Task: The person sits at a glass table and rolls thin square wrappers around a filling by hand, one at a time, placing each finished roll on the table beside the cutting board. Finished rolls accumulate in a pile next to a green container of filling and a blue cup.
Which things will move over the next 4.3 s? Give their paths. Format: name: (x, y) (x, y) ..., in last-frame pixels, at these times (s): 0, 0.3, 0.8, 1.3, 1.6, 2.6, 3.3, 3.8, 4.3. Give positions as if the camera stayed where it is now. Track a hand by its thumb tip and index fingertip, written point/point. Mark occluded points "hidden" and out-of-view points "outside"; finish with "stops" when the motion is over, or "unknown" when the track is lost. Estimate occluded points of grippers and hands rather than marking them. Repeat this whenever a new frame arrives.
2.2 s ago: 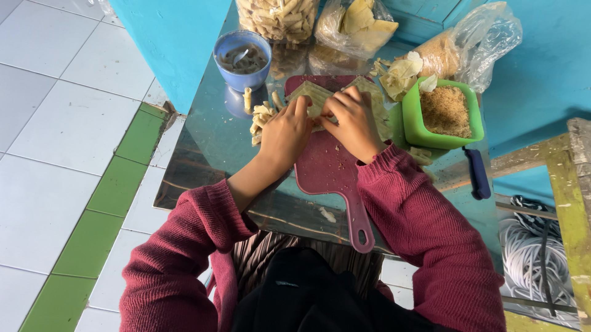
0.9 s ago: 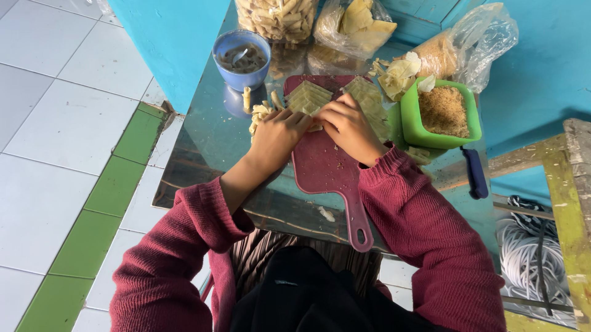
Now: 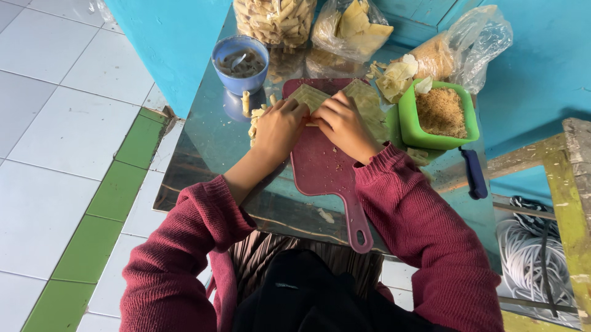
thin pale pastry wrapper: (310, 121) (308, 120) (310, 119) (311, 119) (309, 117) (269, 102) stops
thin pale pastry wrapper: hidden hidden hidden hidden hidden (309, 114) (320, 120) (326, 140) (320, 143)
left hand: (306, 116)/(305, 114) (308, 122)/(305, 116) (305, 115)/(305, 110) (299, 122)/(309, 106) (300, 118)/(305, 109) (304, 138)/(306, 125) (304, 141)/(307, 129) (309, 151)/(317, 143) (294, 138)/(288, 135)
right hand: (311, 119)/(312, 115) (312, 123)/(311, 116) (311, 116)/(314, 112) (311, 119)/(312, 114) (312, 115)/(309, 106) (289, 85)/(286, 67) (413, 118)/(412, 111) (430, 111)/(429, 108) (388, 106)/(387, 102)

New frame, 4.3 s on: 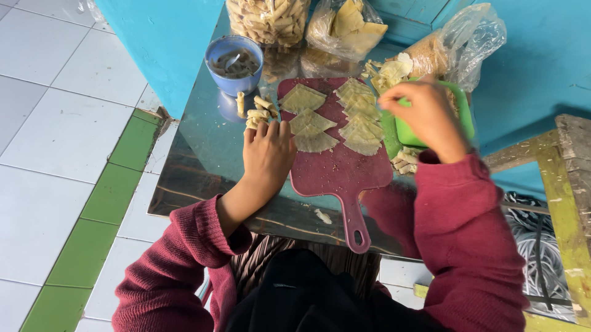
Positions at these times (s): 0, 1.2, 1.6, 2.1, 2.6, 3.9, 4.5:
left hand: (290, 138)/(284, 135) (304, 149)/(290, 138) (308, 146)/(300, 132) (306, 147)/(308, 142) (306, 153)/(305, 141) (307, 138)/(303, 133) (301, 135)/(303, 130)
right hand: (384, 104)/(383, 101) (321, 142)/(320, 138) (330, 137)/(335, 134) (329, 141)/(334, 135) (320, 146)/(317, 142) (317, 141)/(317, 138) (317, 136)/(317, 131)

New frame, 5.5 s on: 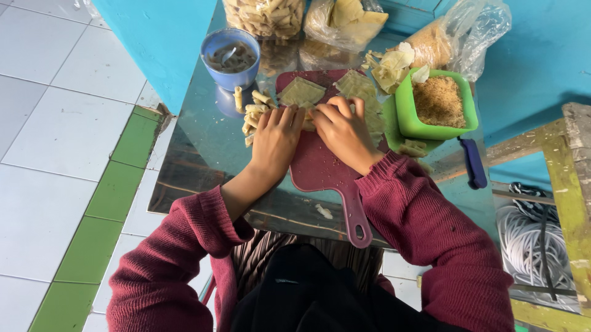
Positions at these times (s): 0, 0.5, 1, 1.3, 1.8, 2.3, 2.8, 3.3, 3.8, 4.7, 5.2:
thin pale pastry wrapper: (308, 120) (265, 102) stops
thin pale pastry wrapper: (313, 116) (314, 116) (320, 125) (324, 137) (319, 141) (310, 140) (313, 139) (322, 139) (317, 137) stops
left hand: (294, 127)/(299, 111) (305, 134)/(305, 130) (303, 139)/(306, 130) (306, 152)/(310, 145) (296, 141)/(292, 140) (303, 147)/(289, 141) (303, 142)/(296, 135) (310, 154)/(312, 141) (301, 162)/(317, 147) (311, 140)/(309, 134) (306, 139)/(309, 132)
right hand: (316, 124)/(313, 114) (321, 92)/(322, 69) (419, 114)/(418, 111) (415, 109)/(416, 107) (386, 103)/(385, 98) (317, 143)/(313, 138) (320, 143)/(318, 140) (337, 144)/(343, 138) (328, 144)/(324, 138) (320, 145)/(321, 139) (320, 137)/(322, 131)

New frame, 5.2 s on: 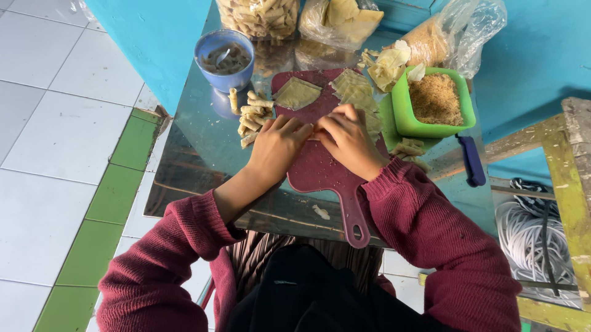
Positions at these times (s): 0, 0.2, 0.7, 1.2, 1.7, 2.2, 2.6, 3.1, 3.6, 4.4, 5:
thin pale pastry wrapper: (313, 134) (311, 130) (311, 115) (294, 103) stops
thin pale pastry wrapper: (297, 94) (297, 94) (297, 94) (297, 94) (304, 92) (318, 137) (319, 153) (307, 156) (309, 154) (315, 151) (311, 150)
thin pale pastry wrapper: hidden hidden hidden hidden (307, 86) (307, 115) stops
left hand: (303, 139)/(307, 132) (300, 150)/(306, 134) (305, 112)/(305, 89) (303, 120)/(302, 118) (296, 101)/(300, 93) (301, 149)/(304, 141) (303, 155)/(304, 144) (293, 163)/(280, 158) (304, 163)/(292, 148) (301, 173)/(310, 158) (299, 168)/(304, 160)
right hand: (318, 137)/(320, 131) (323, 144)/(317, 129) (324, 131)/(317, 115) (300, 87)/(297, 63) (413, 116)/(412, 113) (410, 118)/(412, 113) (422, 96)/(422, 94) (309, 153)/(310, 150) (318, 155)/(313, 152) (326, 153)/(332, 146) (318, 162)/(314, 157)

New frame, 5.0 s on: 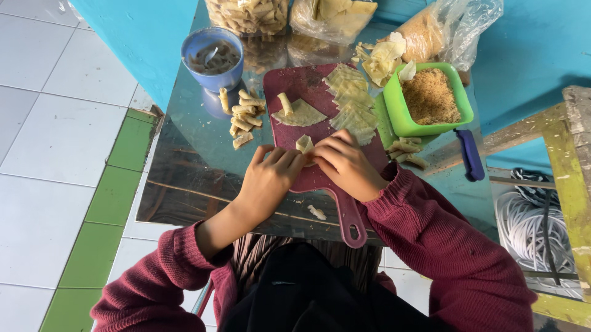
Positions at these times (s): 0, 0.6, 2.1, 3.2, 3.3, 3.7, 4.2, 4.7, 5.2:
thin pale pastry wrapper: (285, 104) (285, 104) (287, 105) (259, 116) stops
thin pale pastry wrapper: (306, 148) (307, 143) (307, 125) (307, 143) stops
left hand: (296, 166)/(300, 158) (301, 151)/(298, 144) (295, 128)/(299, 109) (284, 148)/(292, 139) (296, 151)/(300, 143) (296, 148)/(302, 136) (303, 151)/(303, 138) (302, 156)/(303, 145) (303, 145)/(302, 138)
right hand: (315, 159)/(310, 154) (312, 151)/(311, 142) (310, 138)/(305, 119) (314, 149)/(316, 143) (313, 147)/(315, 139) (312, 139)/(318, 133) (315, 147)/(318, 140) (317, 153)/(316, 146) (316, 148)/(317, 143)

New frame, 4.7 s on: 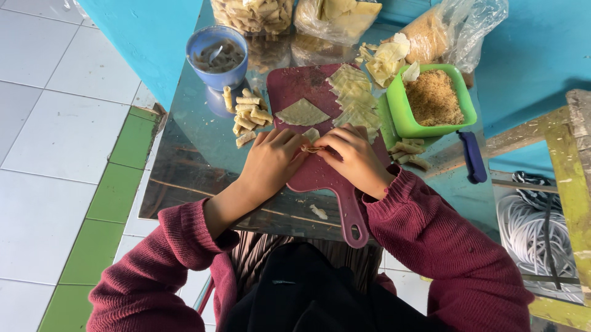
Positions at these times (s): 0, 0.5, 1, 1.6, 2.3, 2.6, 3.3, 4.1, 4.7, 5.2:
thin pale pastry wrapper: (311, 143) (312, 141) (313, 135) (312, 133) (311, 130) (308, 119) hidden hidden hidden hidden
thin pale pastry wrapper: (302, 113) (302, 113) (302, 113) (302, 113) (302, 113) (302, 113) (316, 114) (318, 140) (315, 142) (306, 142)
left hand: (304, 155)/(305, 145) (305, 145)/(304, 138) (307, 144)/(303, 139) (303, 146)/(306, 135) (296, 140)/(305, 120) (284, 132)/(288, 114) (302, 123)/(303, 119) (295, 155)/(303, 143) (293, 146)/(287, 138) (296, 145)/(284, 143)
right hand: (319, 153)/(318, 146) (318, 148)/(320, 143) (317, 147)/(320, 142) (316, 144)/(316, 141) (329, 145)/(319, 131) (315, 125)/(316, 116) (421, 88)/(418, 86) (421, 111)/(421, 111) (363, 105)/(363, 104) (315, 149)/(309, 142)

